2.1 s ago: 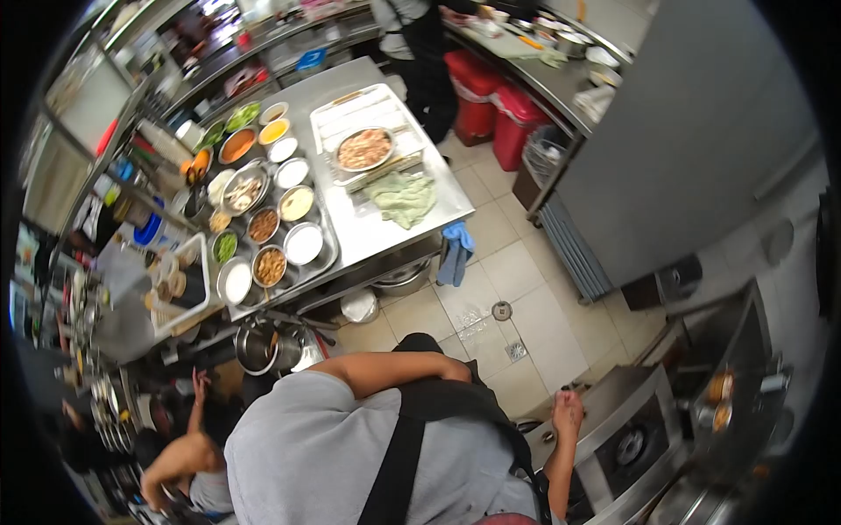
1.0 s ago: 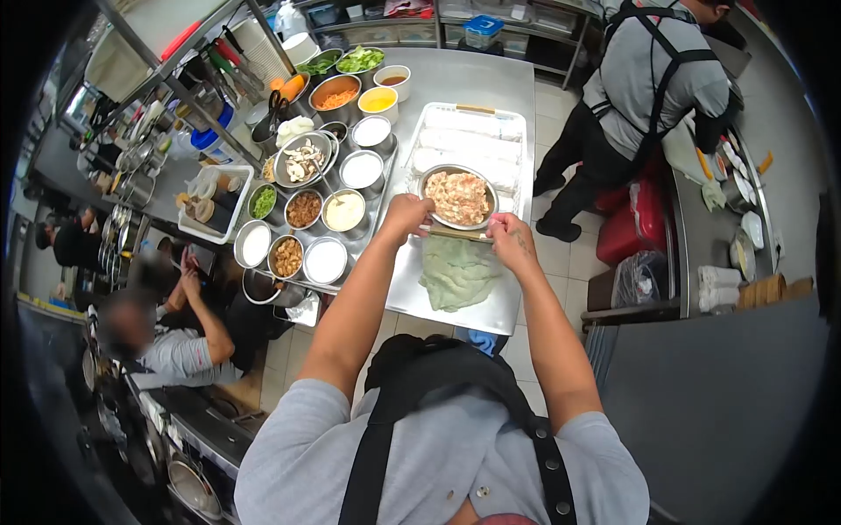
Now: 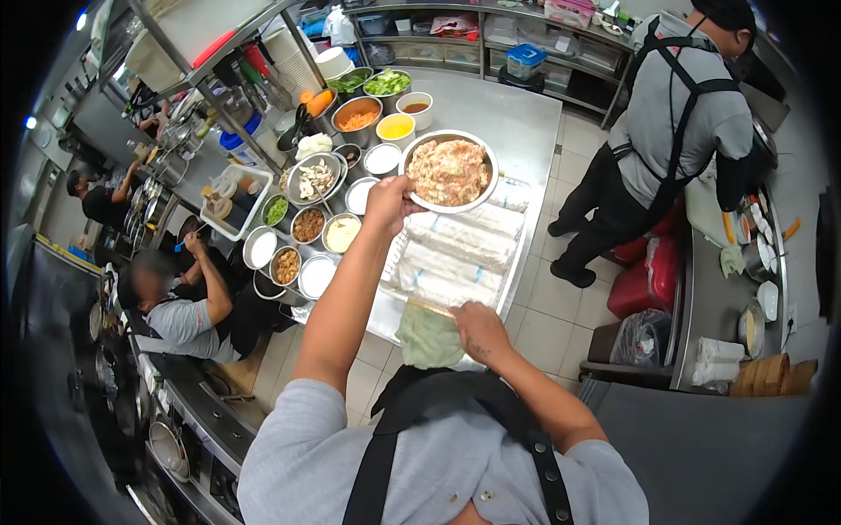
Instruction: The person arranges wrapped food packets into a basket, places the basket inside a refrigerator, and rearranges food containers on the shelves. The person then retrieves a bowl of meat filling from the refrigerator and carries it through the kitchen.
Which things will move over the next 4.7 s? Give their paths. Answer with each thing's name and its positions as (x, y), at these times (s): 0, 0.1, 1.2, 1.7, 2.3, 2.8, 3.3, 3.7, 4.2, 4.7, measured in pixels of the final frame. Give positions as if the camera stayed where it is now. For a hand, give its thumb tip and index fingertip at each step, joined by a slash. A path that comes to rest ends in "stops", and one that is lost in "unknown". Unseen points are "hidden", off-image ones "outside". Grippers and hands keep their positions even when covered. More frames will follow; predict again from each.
metal bowl of meat filling: (448, 171) (460, 152) stops
plastic-wrapped white food packet: hidden hidden hidden (709, 359) (700, 311) (434, 268) (445, 272) (453, 271) stops
left hand: (411, 182)/(415, 183) (429, 158)/(431, 160) (433, 140)/(422, 128) (439, 260)/(438, 252) (447, 280)/(445, 276) (405, 274)/(393, 251) (429, 281)/(430, 262) (436, 282)/(439, 261) (453, 282)/(447, 258) (450, 275)/(441, 257)
right hand: (459, 325)/(454, 313) (463, 336)/(462, 317) (718, 348)/(725, 370) (719, 339)/(724, 354) (693, 314)/(699, 309) (467, 297)/(452, 254) (464, 294)/(452, 258) (631, 265)/(646, 261) (710, 359)/(710, 382) (718, 356)/(719, 373)

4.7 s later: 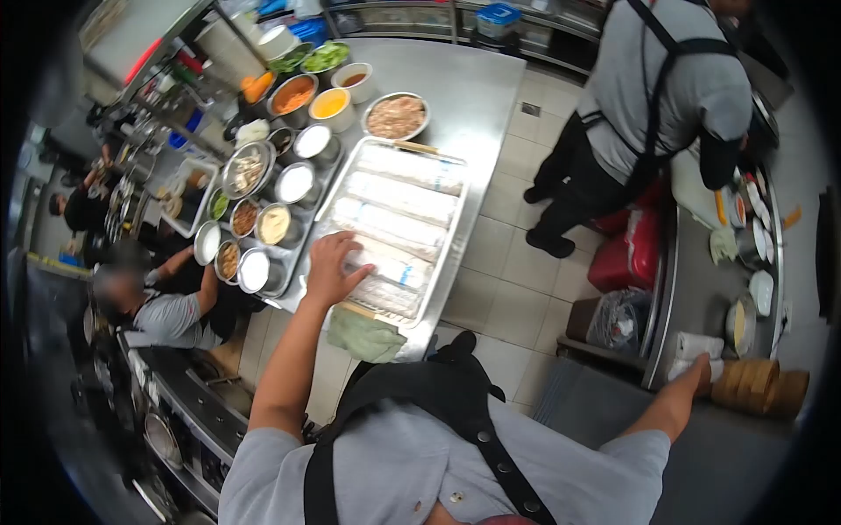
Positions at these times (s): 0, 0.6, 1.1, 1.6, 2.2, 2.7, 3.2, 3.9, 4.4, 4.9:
plastic-wrapped white food packet: (695, 361) (646, 288) (362, 281) (365, 289) stops
plastic-wrapped white food packet: hidden hidden hidden hidden hidden (700, 349) (701, 341) (681, 324) (468, 236) (404, 171)
left hand: (369, 268)/(358, 249) (358, 264)/(348, 251) (300, 262)/(316, 259) (332, 293)/(329, 283) (336, 293)/(333, 278) (347, 286)/(345, 270) (352, 273)/(342, 266) (347, 273)/(338, 269) (341, 277)/(333, 270) (338, 278)/(330, 272)
right hand: (700, 354)/(700, 372) (642, 323)/(635, 307) (386, 311)/(377, 286) (380, 320)/(373, 302) (407, 301)/(408, 290) (696, 342)/(697, 363) (697, 325)/(697, 346) (690, 321)/(677, 316) (471, 271)/(462, 256) (425, 195)/(423, 162)

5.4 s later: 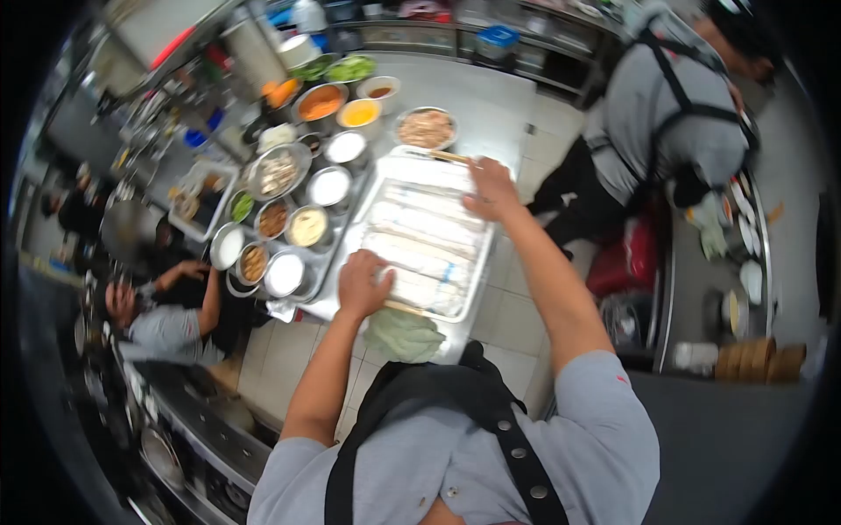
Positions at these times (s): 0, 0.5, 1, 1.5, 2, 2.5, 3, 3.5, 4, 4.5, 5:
plastic-wrapped white food packet: (695, 357) (695, 357) (705, 358) (658, 290) (424, 217) (423, 204) (431, 195) stops
left hand: (389, 273)/(381, 267) (398, 271)/(392, 267) (394, 269)/(388, 264) (390, 273)/(382, 268) (383, 280)/(377, 272) (381, 283)/(375, 272) (388, 274)/(381, 262) (389, 273)/(379, 260) (390, 279)/(381, 264) (395, 276)/(392, 253) (428, 207)/(429, 210)
right hand: (466, 196)/(469, 157) (678, 304)/(689, 318) (688, 341)/(689, 360) (652, 313)/(646, 305) (452, 251)/(450, 212) (429, 227)/(426, 197) (435, 214)/(438, 174) (426, 205)/(423, 154) (429, 211)/(424, 161) (425, 211)/(426, 158) (440, 189)/(451, 162)

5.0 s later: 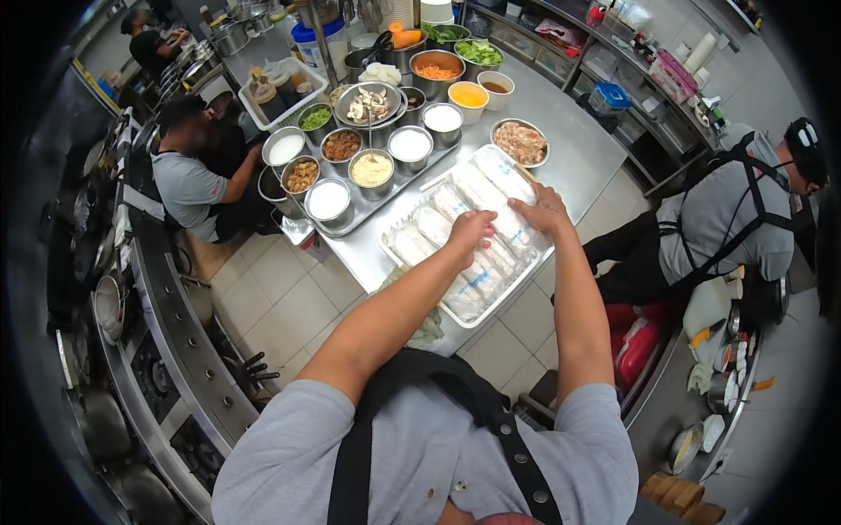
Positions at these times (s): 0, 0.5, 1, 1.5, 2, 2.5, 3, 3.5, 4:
plastic-wrapped white food packet: (510, 184) (498, 209) (410, 228) (383, 241) (334, 265) (309, 275) (302, 277) (291, 287) (285, 288)
plastic-wrapped white food packet: (490, 203) (465, 213) (376, 225) (351, 243) (307, 273) (288, 285) (281, 287) (271, 298) (266, 298)
left hand: (495, 213)/(492, 216) (481, 211)/(477, 204) (398, 235)/(418, 219) (364, 254)/(393, 230) (304, 284)/(332, 255) (281, 302)/(305, 270) (275, 304)/(298, 272) (264, 315)/(284, 283) (258, 316)/(279, 284)
right hand: (512, 203)/(532, 185) (497, 207)/(500, 205) (493, 223)/(507, 211) (549, 220)/(547, 233) (497, 225)/(513, 212) (491, 222)/(510, 209) (495, 215)/(510, 203) (494, 220)/(503, 202) (469, 234)/(468, 215)

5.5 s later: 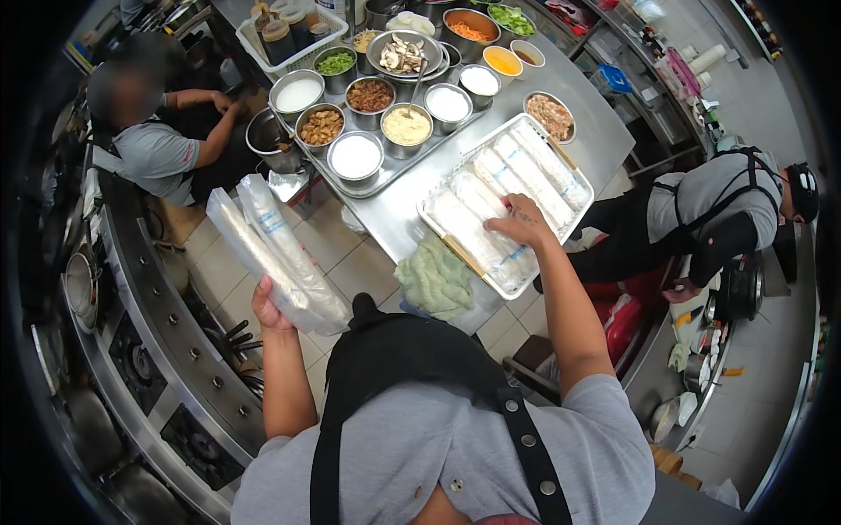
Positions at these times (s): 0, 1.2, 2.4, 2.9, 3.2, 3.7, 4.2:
plastic-wrapped white food packet: (470, 239) (470, 239) (466, 231) (473, 229) (517, 206) (463, 228) (468, 232)
plastic-wrapped white food packet: (289, 245) hidden (286, 258) (286, 257) (277, 259) (296, 253) (346, 242)
plastic-wrapped white food packet: (263, 259) hidden (263, 274) (261, 271) (254, 274) (271, 265) (317, 247)
right hand: (491, 225)/(504, 207) (500, 213)/(513, 200) (462, 244)/(480, 221) (466, 243)/(478, 217) (512, 205)/(517, 196) (467, 245)/(475, 218) (481, 240)/(483, 225)

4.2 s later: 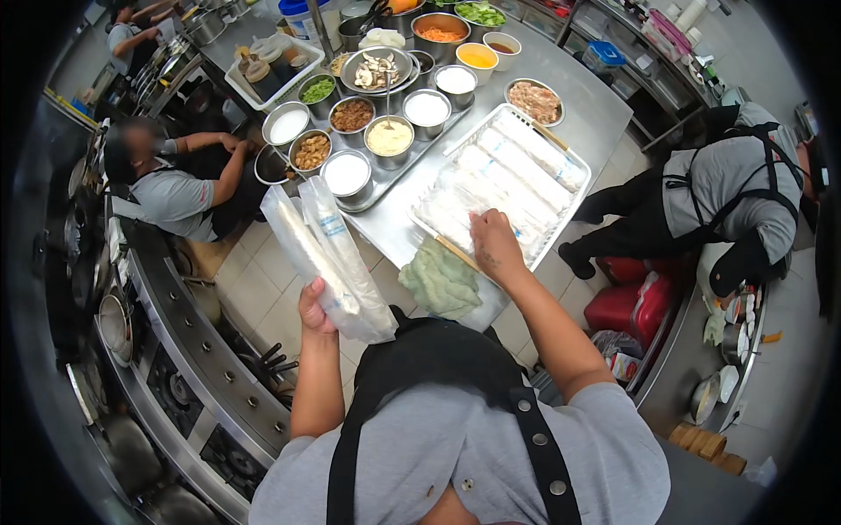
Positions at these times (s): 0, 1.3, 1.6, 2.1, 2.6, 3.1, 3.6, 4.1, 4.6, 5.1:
white plastic basket: (501, 194) (501, 194) (501, 194) (501, 194) (501, 194) (501, 194) (497, 192) (502, 199) (496, 209) (509, 228)
green cloth: (440, 280) (440, 280) (440, 280) (440, 280) (440, 280) (440, 280) (440, 280) (446, 280) (408, 230) (405, 221)
plastic-wrapped white food packet: (343, 255) (512, 193) (543, 165) (543, 154) (560, 138) (538, 145) (544, 150) stops
plastic-wrapped white food packet: (315, 262) (476, 186) (498, 173) (521, 166) (524, 163) (523, 164) (528, 175) stops
left hand: (316, 282)/(339, 249) (497, 211)/(488, 186) (514, 176)/(506, 163) (540, 164)/(519, 159) (530, 168)/(513, 172) (532, 182)/(506, 171) (448, 222)/(426, 211) (440, 286)/(431, 262) (403, 246)/(399, 230) (399, 232)/(400, 216)
right hand: (474, 235)/(475, 220) (510, 205)/(503, 192) (546, 166)/(536, 159) (549, 154)/(545, 143) (581, 138)/(580, 122) (559, 148)/(557, 144) (575, 158)/(572, 156) (537, 248)/(536, 261) (517, 276)/(516, 285) (567, 267)/(566, 285)

